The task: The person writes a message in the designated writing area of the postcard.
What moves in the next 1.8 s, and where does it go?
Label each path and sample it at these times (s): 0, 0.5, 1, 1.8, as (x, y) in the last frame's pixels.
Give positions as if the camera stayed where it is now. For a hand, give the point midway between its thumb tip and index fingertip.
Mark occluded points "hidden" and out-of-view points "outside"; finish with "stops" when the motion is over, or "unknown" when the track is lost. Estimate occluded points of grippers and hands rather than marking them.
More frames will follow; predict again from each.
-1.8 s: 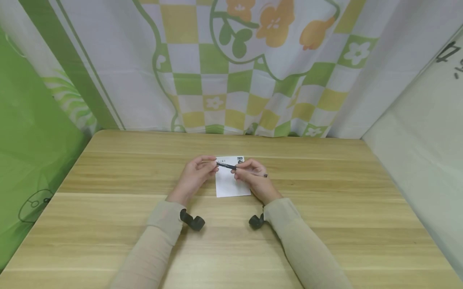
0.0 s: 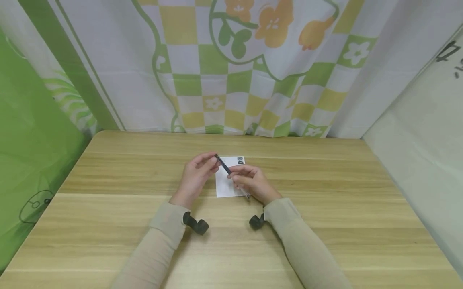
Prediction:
black capped pen with clear barrel: (231, 176) (238, 168) (242, 162) hidden
right hand: (234, 174) (240, 166) (245, 159) unknown

